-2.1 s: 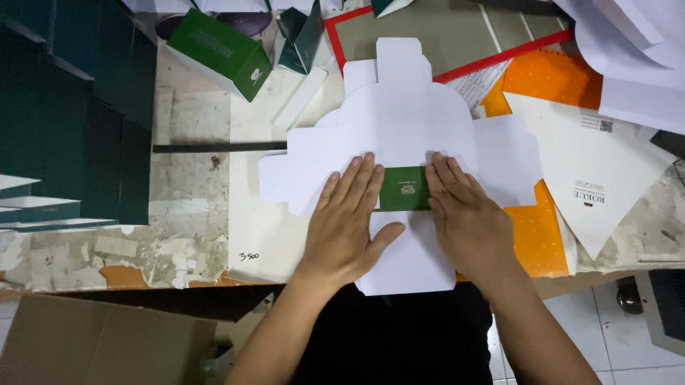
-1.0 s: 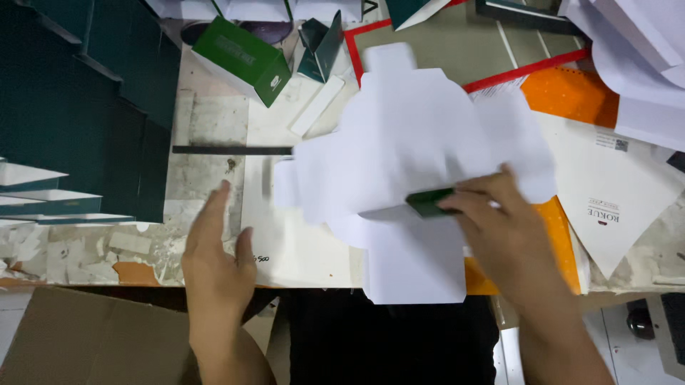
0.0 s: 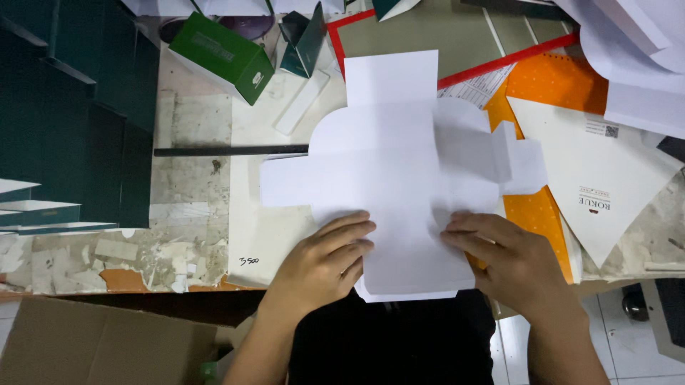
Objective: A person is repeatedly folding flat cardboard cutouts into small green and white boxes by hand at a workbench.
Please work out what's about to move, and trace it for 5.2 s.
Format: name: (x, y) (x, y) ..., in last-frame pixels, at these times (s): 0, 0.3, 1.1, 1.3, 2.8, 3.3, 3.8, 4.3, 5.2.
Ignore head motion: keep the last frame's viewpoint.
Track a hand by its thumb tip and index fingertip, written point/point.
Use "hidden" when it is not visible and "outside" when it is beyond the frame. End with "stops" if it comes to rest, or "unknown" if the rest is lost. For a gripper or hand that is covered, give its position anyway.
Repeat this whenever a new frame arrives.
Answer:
green and white cardboard box cutout: (398, 171) (399, 165) (402, 162) (403, 160) (398, 150) (397, 150) (396, 148) (391, 188) (388, 160)
left hand: (363, 251)/(370, 247) (376, 233)/(334, 207) (372, 207)/(398, 180) (370, 208)/(391, 166) (391, 213)/(361, 155) (377, 206)/(351, 155) (273, 215)/(285, 160) (373, 263)/(377, 261) (388, 248)/(372, 228)
right hand: (464, 240)/(446, 238) (437, 231)/(463, 205) (430, 228)/(426, 195) (438, 193)/(433, 186) (443, 178)/(440, 144) (420, 184)/(423, 171) (412, 182)/(409, 143) (470, 184)/(458, 167) (417, 246)/(443, 225)

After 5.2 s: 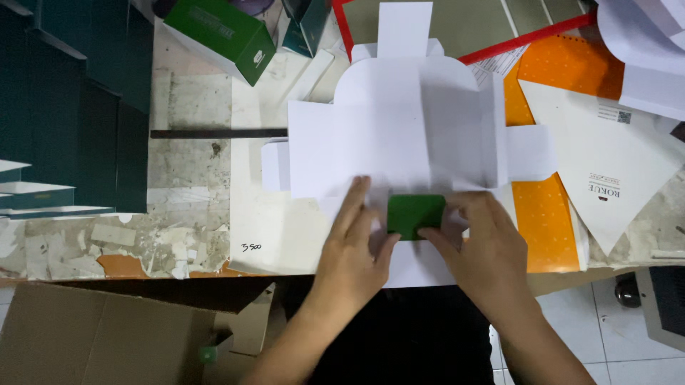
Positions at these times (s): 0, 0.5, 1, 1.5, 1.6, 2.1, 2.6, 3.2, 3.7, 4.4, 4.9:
green and white cardboard box cutout: (396, 144) (394, 143) (401, 132) (403, 127) (404, 125) (405, 126) (427, 155) (417, 209) (415, 214) (417, 224) (414, 227)
left hand: (396, 234)/(380, 214) (398, 245)/(403, 211) (373, 186)/(402, 145) (384, 173)/(392, 136) (383, 171)/(390, 136) (390, 172)/(396, 142) (451, 259)/(466, 243) (316, 260)/(325, 197) (357, 230)/(369, 186) (366, 213)/(368, 170) (367, 208)/(365, 171)
right hand: (424, 233)/(451, 211) (417, 236)/(416, 206) (428, 187)/(433, 127) (396, 188)/(389, 150) (401, 187)/(395, 151) (439, 185)/(438, 149) (493, 244)/(501, 200) (500, 245)/(523, 208) (479, 233)/(485, 205) (469, 191)/(472, 182) (489, 216)/(473, 193)

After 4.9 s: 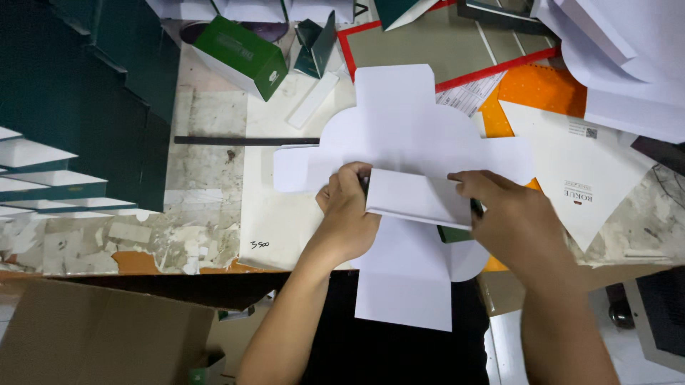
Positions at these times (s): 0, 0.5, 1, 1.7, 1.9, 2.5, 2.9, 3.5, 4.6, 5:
green and white cardboard box cutout: (412, 222) (411, 221) (412, 221) (422, 217) (426, 191) (426, 172) (428, 183) (419, 191) (419, 220) (421, 232)
left hand: (370, 205)/(368, 173) (384, 210)/(378, 166) (377, 181)/(386, 178) (400, 175)/(410, 177) (371, 165)/(390, 123) (384, 193)/(355, 177) (375, 214)/(364, 170) (374, 204)/(369, 204) (379, 214)/(380, 177) (383, 242)/(379, 191)
right hand: (478, 212)/(464, 191) (455, 205)/(447, 171) (462, 185)/(456, 184) (454, 177)/(449, 173) (501, 181)/(534, 114) (464, 213)/(491, 175) (489, 209)/(486, 191) (464, 205)/(473, 177) (450, 203)/(469, 210) (469, 216)/(474, 222)

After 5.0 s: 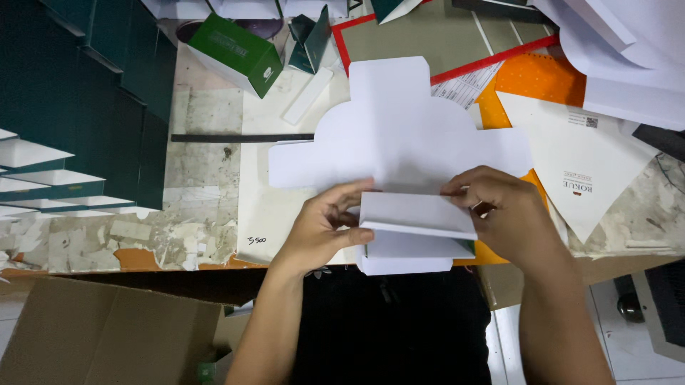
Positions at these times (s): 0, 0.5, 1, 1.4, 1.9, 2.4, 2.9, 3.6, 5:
green and white cardboard box cutout: (413, 225) (413, 227) (409, 226) (411, 227) (416, 227) (426, 230) (413, 184) (406, 178) (417, 215)
left hand: (374, 235)/(371, 184) (363, 238)/(378, 208) (367, 228)/(390, 173) (369, 220)/(385, 198) (378, 204)/(389, 206) (395, 204)/(402, 209) (382, 184)/(393, 108) (386, 201)/(363, 135) (395, 177)/(414, 156)
right hand: (462, 207)/(466, 213) (451, 226)/(448, 200) (448, 219)/(433, 198) (451, 217)/(436, 201) (462, 206)/(457, 208) (457, 212)/(457, 219) (430, 191)/(488, 128) (433, 189)/(435, 169) (431, 182)/(437, 159)

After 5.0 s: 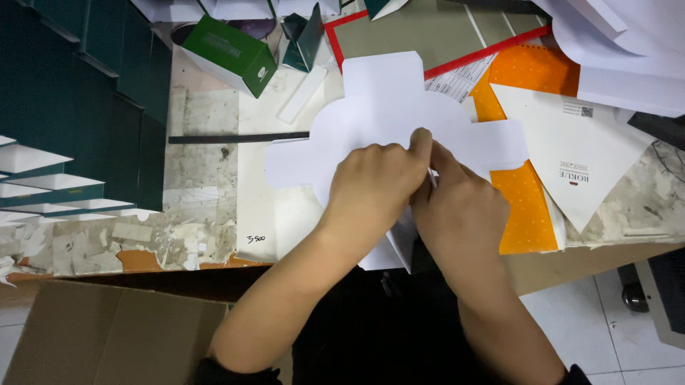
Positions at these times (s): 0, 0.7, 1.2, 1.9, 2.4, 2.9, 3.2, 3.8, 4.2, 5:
green and white cardboard box cutout: (412, 209) (414, 180) (412, 198) (368, 161) (412, 198) (403, 182) (395, 180) (397, 217) (395, 227) (395, 233)
left hand: (389, 172)/(407, 150) (368, 202)/(371, 156) (370, 205)/(378, 169) (356, 183)/(319, 167) (402, 197)/(389, 142) (363, 162)/(362, 125) (355, 159)/(346, 111) (362, 174)/(385, 178) (375, 164)/(406, 133) (366, 182)/(409, 125)
right hand: (425, 176)/(431, 152) (435, 167)/(452, 112) (440, 157)/(417, 142) (423, 222)/(450, 157) (433, 171)/(418, 143) (408, 179)/(447, 119) (417, 173)/(432, 117) (416, 193)/(418, 137) (413, 200)/(409, 155) (413, 202)/(409, 149)

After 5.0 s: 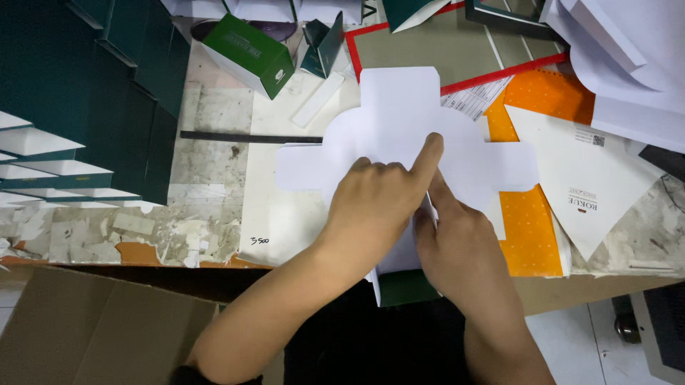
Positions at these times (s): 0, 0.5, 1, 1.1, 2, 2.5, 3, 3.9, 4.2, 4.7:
green and white cardboard box cutout: (405, 246) (408, 207) (412, 220) (412, 220) (395, 222) (395, 228) (413, 217) (380, 228) (372, 243) (384, 251)
left hand: (379, 193)/(428, 140) (383, 180)/(366, 146) (386, 186)/(390, 175) (383, 192)/(388, 171) (377, 174)/(402, 155) (366, 204)/(381, 166) (347, 219)/(376, 154) (356, 190)/(362, 177) (363, 210)/(366, 204) (382, 222)/(395, 213)
right hand: (425, 217)/(424, 164) (420, 205)/(438, 159) (418, 186)/(418, 175) (411, 181)/(418, 181) (418, 193)/(435, 194) (408, 229)/(382, 217) (461, 206)/(446, 180) (394, 265)/(419, 260) (390, 263)/(410, 258) (405, 251)/(423, 248)

